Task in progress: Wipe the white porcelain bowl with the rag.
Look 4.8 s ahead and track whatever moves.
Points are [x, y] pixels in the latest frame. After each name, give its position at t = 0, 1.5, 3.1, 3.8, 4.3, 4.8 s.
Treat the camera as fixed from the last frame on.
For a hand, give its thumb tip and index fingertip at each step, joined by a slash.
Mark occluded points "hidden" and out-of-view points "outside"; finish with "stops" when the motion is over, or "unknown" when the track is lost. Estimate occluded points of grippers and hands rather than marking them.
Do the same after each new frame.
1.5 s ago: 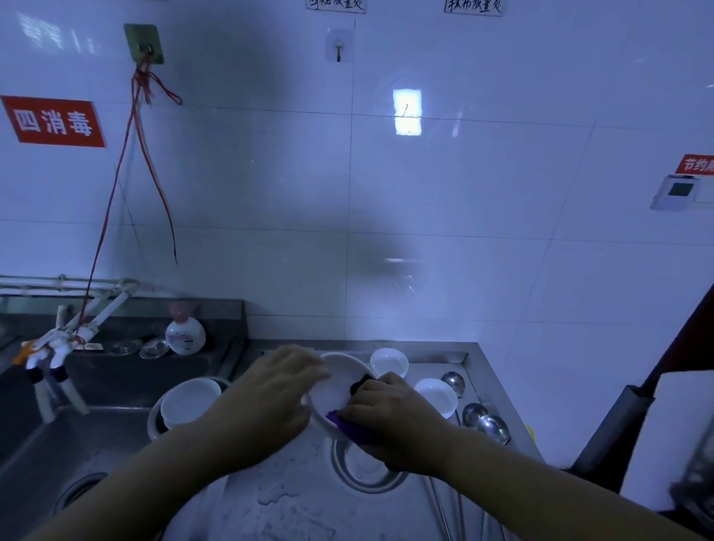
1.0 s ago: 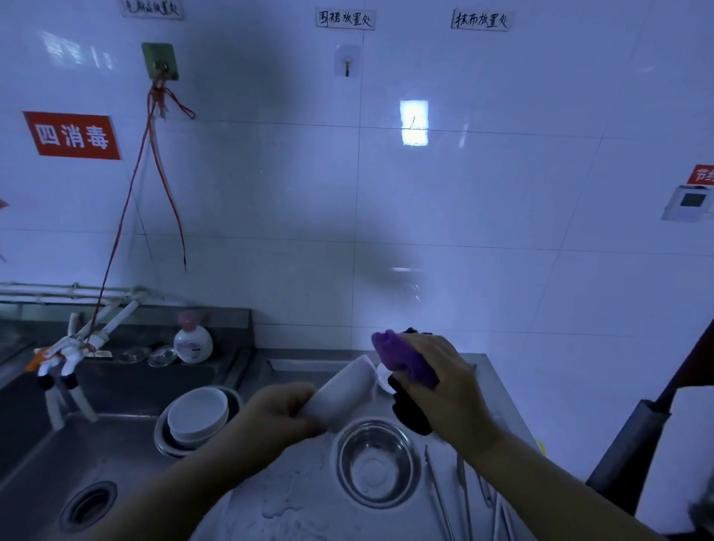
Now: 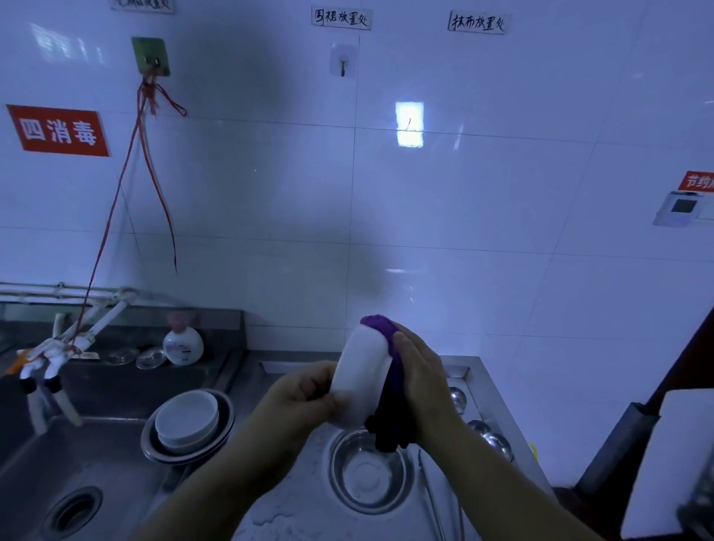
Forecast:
purple and black rag: [389, 385] [348, 360] [406, 399] [320, 435] [276, 457] [276, 467]
white porcelain bowl: [360, 376] [331, 362] [355, 378] [282, 456] [176, 403] [190, 413]
left hand: [346, 394]/[364, 372] [325, 370]/[344, 352] [335, 378]/[355, 362] [270, 446]/[283, 438] [174, 399]/[173, 408] [149, 468]/[166, 442]
right hand: [393, 332]/[371, 324] [342, 381]/[335, 351] [410, 353]/[400, 332] [301, 394]/[286, 386] [270, 418]/[258, 410] [277, 429]/[267, 423]

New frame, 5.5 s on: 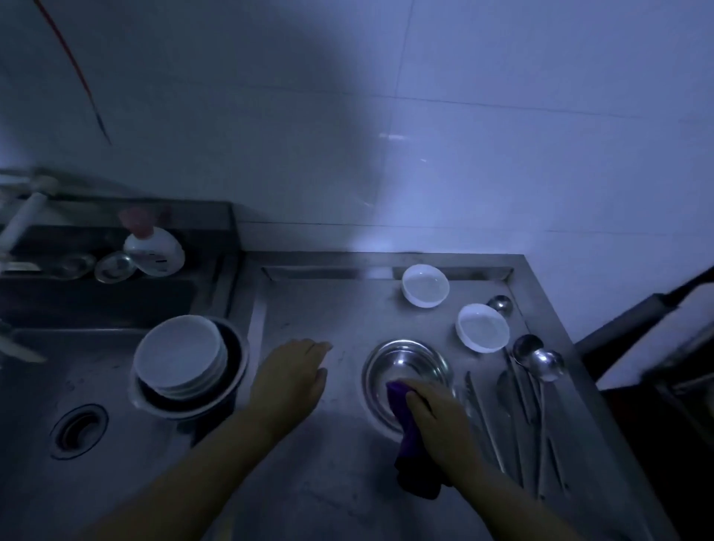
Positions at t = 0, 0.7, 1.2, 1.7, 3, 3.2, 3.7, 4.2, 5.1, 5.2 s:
purple and black rag: [412, 444] [540, 374] [533, 372] [525, 466] outside [571, 521] [571, 511] [553, 517] [586, 496] [599, 499]
white porcelain bowl: [425, 286] [426, 286] [441, 302] [473, 383] [528, 455] [555, 477] [525, 435] [530, 521] [528, 418] [529, 407]
left hand: [316, 386]/[322, 357] [429, 295]/[422, 302] [435, 320]/[428, 316] [447, 422]/[458, 370] outside/[540, 500] outside/[590, 510] [576, 500]/[524, 405] [618, 527]/[609, 480] [532, 493]/[543, 441] [544, 502]/[542, 457]
right hand: [411, 397]/[395, 384] [536, 349]/[532, 332] [528, 336]/[525, 324] [514, 388]/[497, 379] outside outside outside outside outside/[542, 534] outside/[543, 530]

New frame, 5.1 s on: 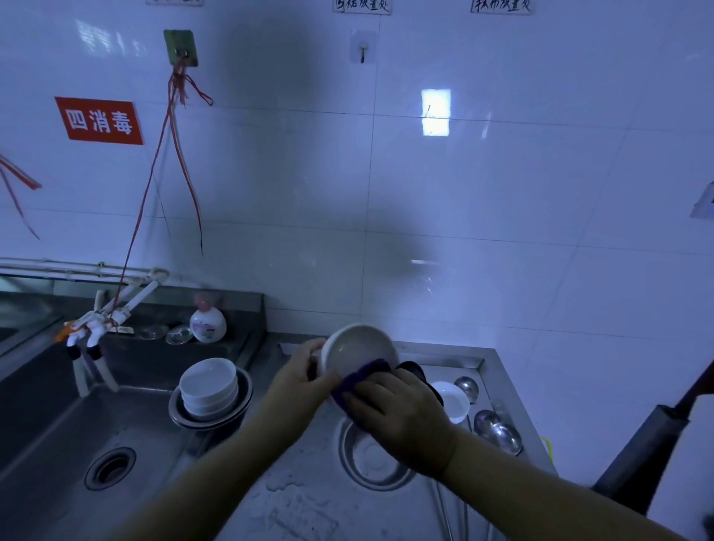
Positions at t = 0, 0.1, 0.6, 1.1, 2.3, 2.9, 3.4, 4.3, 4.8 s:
purple and black rag: [363, 377] [357, 367] [364, 399] [360, 394] [376, 398] [421, 363] [370, 337] [380, 345] [386, 346]
white porcelain bowl: [358, 359] [355, 350] [353, 400] [355, 376] [359, 393] [356, 402] [346, 373] [349, 341] [348, 344]
left hand: [338, 372]/[340, 345] [339, 372]/[336, 348] [334, 392]/[354, 361] [329, 384]/[346, 357] [342, 389]/[342, 344] [337, 417]/[339, 423] [344, 375]/[365, 365] [328, 352]/[345, 332] [324, 355]/[343, 338]
right hand: [348, 400]/[343, 396] [333, 390]/[335, 380] [355, 424]/[353, 424] [335, 423]/[333, 412] [366, 425]/[364, 428] [412, 364]/[413, 344] [357, 373]/[355, 340] [384, 333]/[383, 304] [389, 343]/[384, 323]

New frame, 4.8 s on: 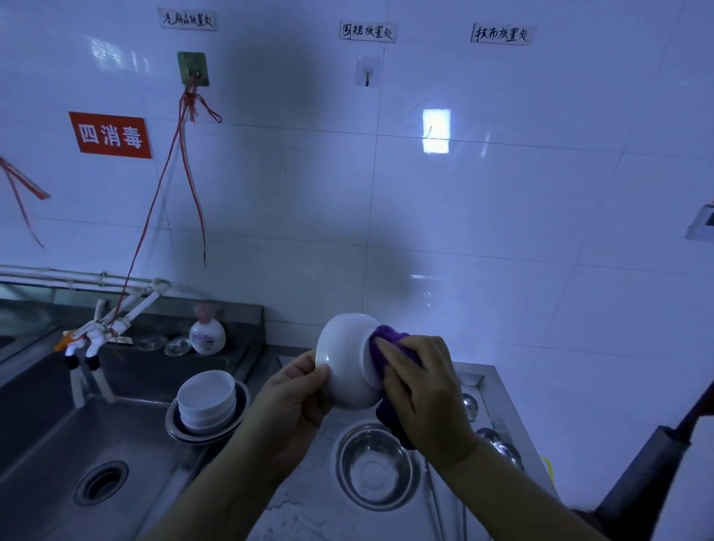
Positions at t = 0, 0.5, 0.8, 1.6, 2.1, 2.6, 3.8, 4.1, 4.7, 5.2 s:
purple and black rag: [387, 363] [364, 369] [361, 358] [399, 381] [402, 365] [436, 393] [316, 428] [297, 434] [288, 441] [293, 437]
white porcelain bowl: [350, 360] [343, 359] [336, 350] [359, 349] [356, 361] [383, 367] [201, 367] [202, 381] [209, 390] [204, 383]
left hand: [326, 370]/[345, 354] [335, 372]/[350, 354] [327, 357]/[341, 344] [329, 353]/[349, 343] [333, 366]/[356, 356] [360, 367]/[379, 352] [198, 370]/[205, 367] [198, 375]/[201, 380] [179, 422]/[192, 404] [208, 391]/[215, 390]
right hand: [390, 360]/[386, 340] [366, 338]/[365, 305] [351, 389]/[348, 354] [417, 341]/[404, 314] [398, 365]/[388, 344] [437, 334]/[418, 317] [296, 392]/[290, 381] [284, 405]/[278, 393] [281, 412]/[278, 400] [285, 407]/[284, 396]

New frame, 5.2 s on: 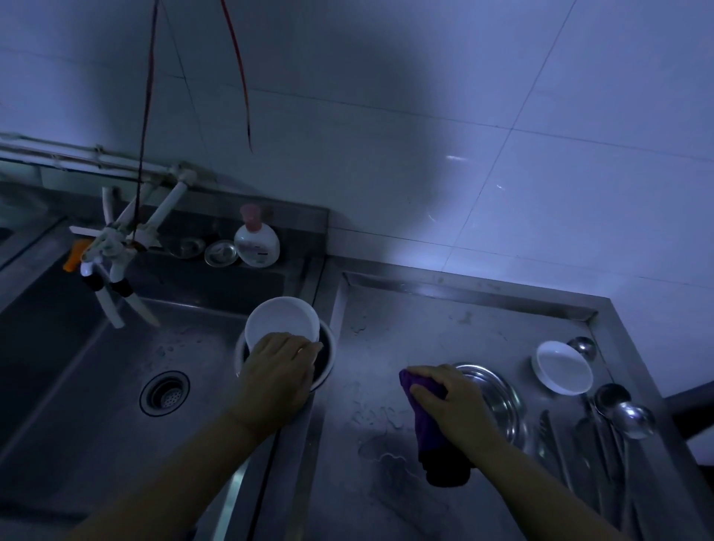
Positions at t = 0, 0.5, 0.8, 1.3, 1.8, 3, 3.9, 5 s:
purple and black rag: [432, 429] [559, 438] [654, 440] [692, 443] [651, 431] outside outside outside
white porcelain bowl: [561, 368] [561, 368] [561, 368] [556, 369] [571, 370] [547, 534] outside [591, 490]
left hand: [310, 365]/[313, 356] [481, 389]/[488, 378] [562, 376]/[554, 378] [560, 373]/[538, 374] [558, 373]/[565, 364] outside outside outside
right hand: [413, 385]/[406, 366] [551, 397]/[553, 378] [648, 401]/[656, 383] [682, 408]/[686, 390] [646, 385]/[645, 366] outside outside outside

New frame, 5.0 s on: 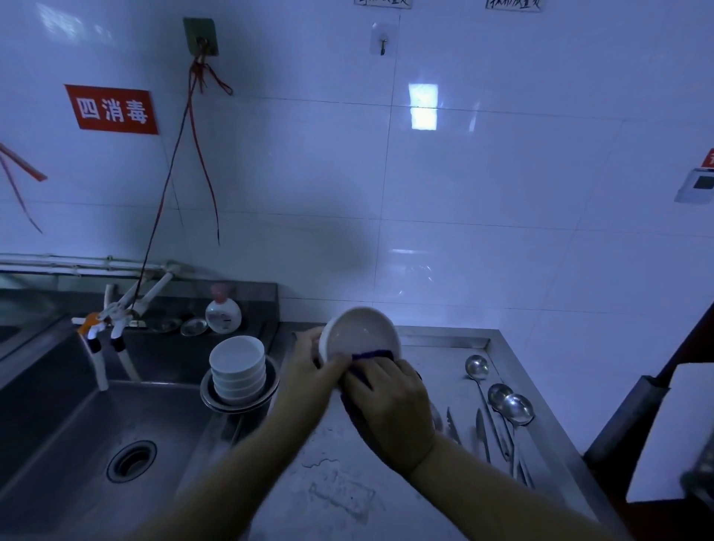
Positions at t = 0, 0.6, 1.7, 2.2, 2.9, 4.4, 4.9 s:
purple and black rag: [368, 360] [359, 374] [354, 374] [356, 356] [355, 394] [428, 384] [391, 360]
white porcelain bowl: [359, 342] [350, 369] [354, 355] [352, 339] [333, 400] [398, 375] [363, 351]
left hand: [346, 352]/[341, 334] [338, 355]/[348, 328] [331, 352]/[347, 331] [335, 351]/[336, 328] [340, 372]/[342, 367] [382, 390]/[398, 377] [338, 352]/[359, 335]
right hand: [337, 380]/[339, 369] [346, 393]/[343, 390] [335, 401]/[328, 387] [329, 374]/[332, 362] [349, 419]/[341, 418] [426, 328]/[405, 319] [390, 378]/[381, 354]

